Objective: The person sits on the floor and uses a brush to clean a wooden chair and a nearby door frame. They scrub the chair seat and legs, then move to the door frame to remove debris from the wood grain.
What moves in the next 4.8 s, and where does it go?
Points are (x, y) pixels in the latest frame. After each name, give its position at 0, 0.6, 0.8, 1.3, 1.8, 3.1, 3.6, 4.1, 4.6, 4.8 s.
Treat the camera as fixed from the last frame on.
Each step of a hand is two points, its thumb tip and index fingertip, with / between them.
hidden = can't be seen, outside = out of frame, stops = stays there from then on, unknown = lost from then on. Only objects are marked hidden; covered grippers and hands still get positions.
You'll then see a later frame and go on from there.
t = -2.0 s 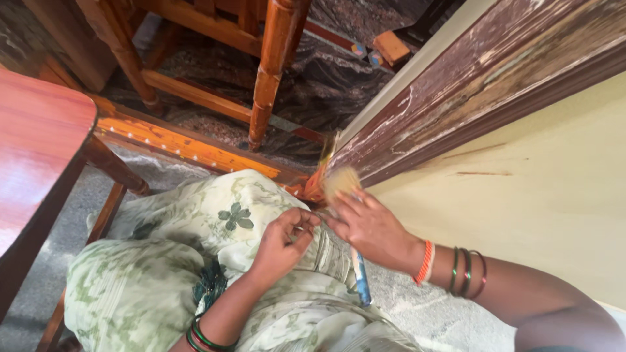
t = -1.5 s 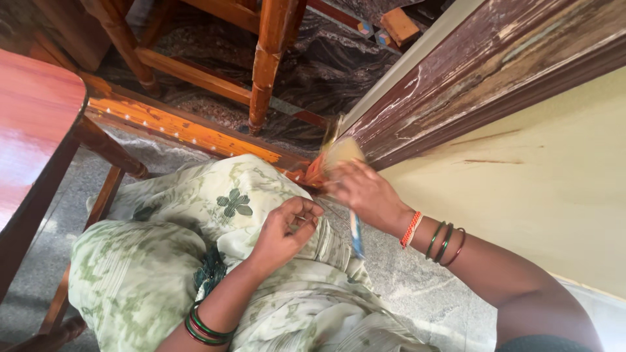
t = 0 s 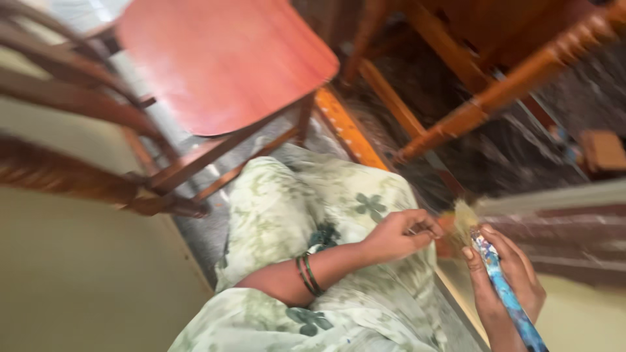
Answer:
paintbrush with blue handle: (489, 262) (335, 95) (322, 111) (305, 116) (301, 119) (293, 120) (293, 127) (290, 120) (294, 112) (296, 106)
left hand: (428, 234)/(434, 231) (242, 82)/(244, 79) (215, 77)/(217, 77) (237, 75)/(237, 76) (257, 74)/(257, 74) (258, 79)/(257, 76) (257, 81)/(256, 77) (257, 78)/(256, 76) (246, 71)/(245, 70) (237, 72)/(238, 73)
right hand: (468, 245)/(487, 229) (348, 73)/(337, 72) (332, 94)/(325, 94) (316, 109)/(309, 110) (318, 110)/(313, 112) (305, 117)/(302, 116) (298, 126)/(298, 123) (301, 121)/(299, 117) (312, 115)/(309, 111) (316, 113)/(312, 109)

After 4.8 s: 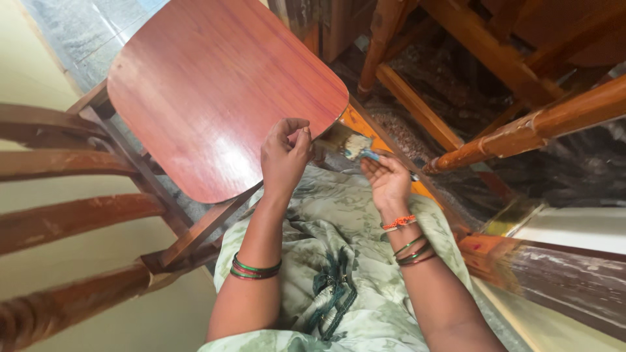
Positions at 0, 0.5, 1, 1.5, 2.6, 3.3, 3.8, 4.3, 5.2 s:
paintbrush with blue handle: (360, 148) (361, 152) (361, 155) (298, 225) (214, 239) (284, 167) (203, 251) (234, 213) (231, 214)
left hand: (306, 129)/(306, 127) (291, 132)/(290, 128) (254, 177)/(256, 170) (301, 210)/(328, 216) (228, 252)/(223, 247) (289, 174)/(293, 178) (215, 257)/(207, 254) (238, 223)/(238, 217) (239, 223)/(232, 216)
right hand: (383, 158)/(379, 152) (390, 165)/(386, 154) (376, 176)/(373, 162) (291, 277)/(285, 251) (261, 278)/(248, 264) (276, 263)/(266, 258) (265, 264)/(255, 260) (270, 257)/(260, 252) (269, 254)/(258, 251)

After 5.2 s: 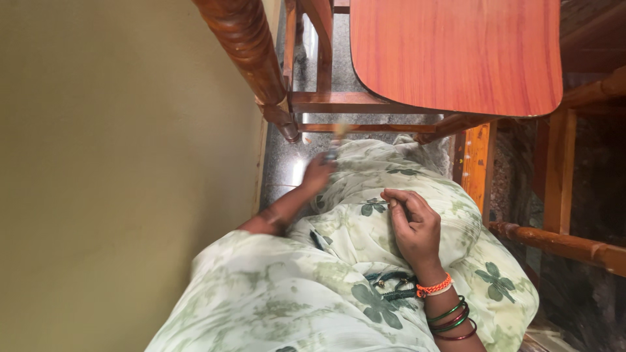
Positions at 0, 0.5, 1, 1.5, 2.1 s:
paintbrush with blue handle: (333, 152) (349, 152) (312, 162) (321, 145) (352, 134)
left hand: (333, 163)/(330, 154) (343, 164)/(344, 158) (315, 174)/(309, 160) (319, 170)/(312, 148) (349, 160)/(341, 138)

